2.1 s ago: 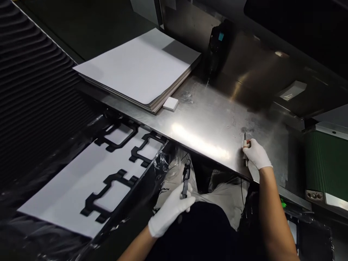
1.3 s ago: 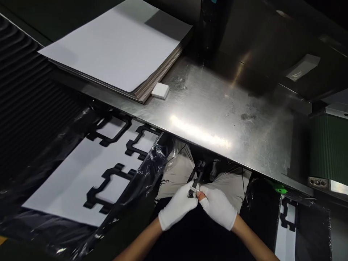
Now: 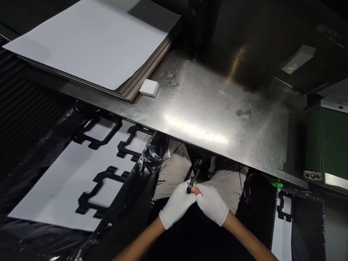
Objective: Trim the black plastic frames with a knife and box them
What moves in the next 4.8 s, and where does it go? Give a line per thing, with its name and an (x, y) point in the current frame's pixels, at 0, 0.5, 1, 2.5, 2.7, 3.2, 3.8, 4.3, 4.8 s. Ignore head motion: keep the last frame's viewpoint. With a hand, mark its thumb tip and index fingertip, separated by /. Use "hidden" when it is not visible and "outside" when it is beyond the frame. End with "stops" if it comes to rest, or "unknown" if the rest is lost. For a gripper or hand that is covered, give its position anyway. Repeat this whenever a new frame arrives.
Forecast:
right hand: (193, 188)/(192, 197) (192, 186)/(194, 198) (193, 187)/(194, 198) (195, 185)/(199, 195) stops

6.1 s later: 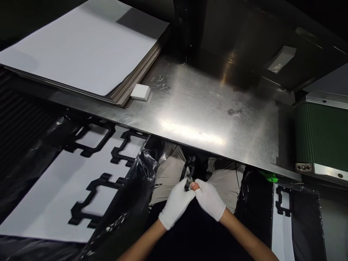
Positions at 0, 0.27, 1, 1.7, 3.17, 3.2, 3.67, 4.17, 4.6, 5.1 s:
slim utility knife: (192, 183) (192, 183) (192, 183) (193, 182) (194, 178) (194, 178) (201, 187) (198, 190) stops
left hand: (193, 190)/(190, 190) (193, 190)/(189, 190) (193, 190)/(189, 190) (194, 189)/(190, 189) (197, 183)/(193, 185) (197, 183)/(193, 185) (198, 189)/(194, 185) (195, 190)/(193, 181) (194, 189)/(193, 182) (194, 190)/(189, 190)
right hand: (192, 183)/(197, 192) (192, 183)/(196, 192) (192, 183)/(196, 192) (193, 181)/(198, 191) (194, 178)/(197, 187) (194, 178)/(198, 187) (203, 186)/(205, 198) (201, 190)/(201, 196) (201, 190)/(202, 198) (201, 191)/(201, 200)

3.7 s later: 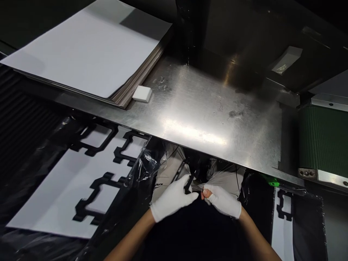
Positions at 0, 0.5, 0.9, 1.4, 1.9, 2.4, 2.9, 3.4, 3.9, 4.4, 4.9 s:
slim utility knife: (200, 189) (198, 192) (199, 192) (199, 192) (199, 194) (205, 190) (208, 195) (217, 193) (222, 186) (241, 180) (229, 165)
black plastic frame: (190, 174) (184, 176) (184, 175) (183, 177) (183, 178) (185, 178) (195, 179) (190, 174) (191, 177) (194, 171) (193, 165)
left hand: (197, 191)/(194, 187) (195, 192)/(193, 183) (194, 191)/(193, 184) (194, 192)/(189, 192) (195, 193)/(188, 193) (196, 191)/(190, 193) (201, 191)/(196, 195) (199, 196)/(196, 191) (197, 198)/(196, 194) (194, 196)/(196, 194) (185, 171)/(188, 174)
right hand: (202, 189)/(205, 200) (200, 192)/(201, 198) (201, 192)/(201, 200) (200, 193)/(201, 202) (201, 194)/(201, 203) (207, 190)/(206, 201) (210, 195)/(208, 209) (217, 191)/(214, 203) (221, 185)/(218, 196) (240, 177)/(234, 183) (226, 167)/(221, 170)

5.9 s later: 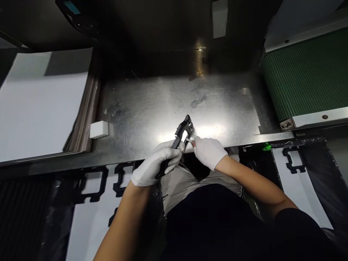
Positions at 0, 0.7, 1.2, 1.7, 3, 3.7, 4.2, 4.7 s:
slim utility knife: (191, 141) (192, 143) (193, 145) (190, 120) stops
black plastic frame: (178, 141) (180, 143) (168, 145) (146, 160) (241, 164) (282, 187) (312, 203) (312, 203)
left hand: (180, 153)/(182, 154) (185, 155)/(184, 158) (170, 151)/(172, 153) (123, 173)/(132, 173) (261, 181)/(261, 179) (226, 139)/(223, 135) (227, 135)/(226, 133) (221, 135)/(223, 134)

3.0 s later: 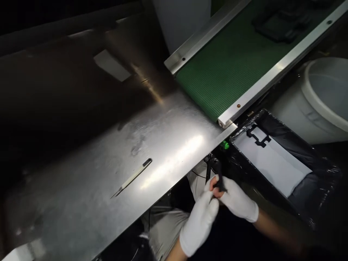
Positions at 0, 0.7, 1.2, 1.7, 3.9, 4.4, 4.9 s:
black plastic frame: (216, 176) (259, 170) (287, 166) stops
black plastic frame: (276, 26) (276, 26) (276, 26) (238, 54) (163, 164) (168, 164) (174, 138)
thin black plastic sprue: hidden (293, 4) (293, 4) (293, 4) outside hidden hidden
left hand: (220, 200)/(226, 191) (184, 167)/(181, 163) (182, 163)/(182, 161) (178, 165)/(182, 162) unknown

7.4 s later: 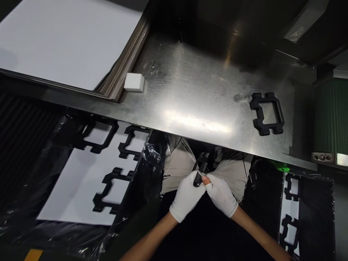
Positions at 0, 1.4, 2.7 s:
slim utility knife: (204, 176) (202, 182) (202, 187)
black plastic frame: (201, 170) hidden (186, 171)
right hand: (203, 176)/(202, 186) (205, 181)/(209, 190) (205, 186)/(208, 192)

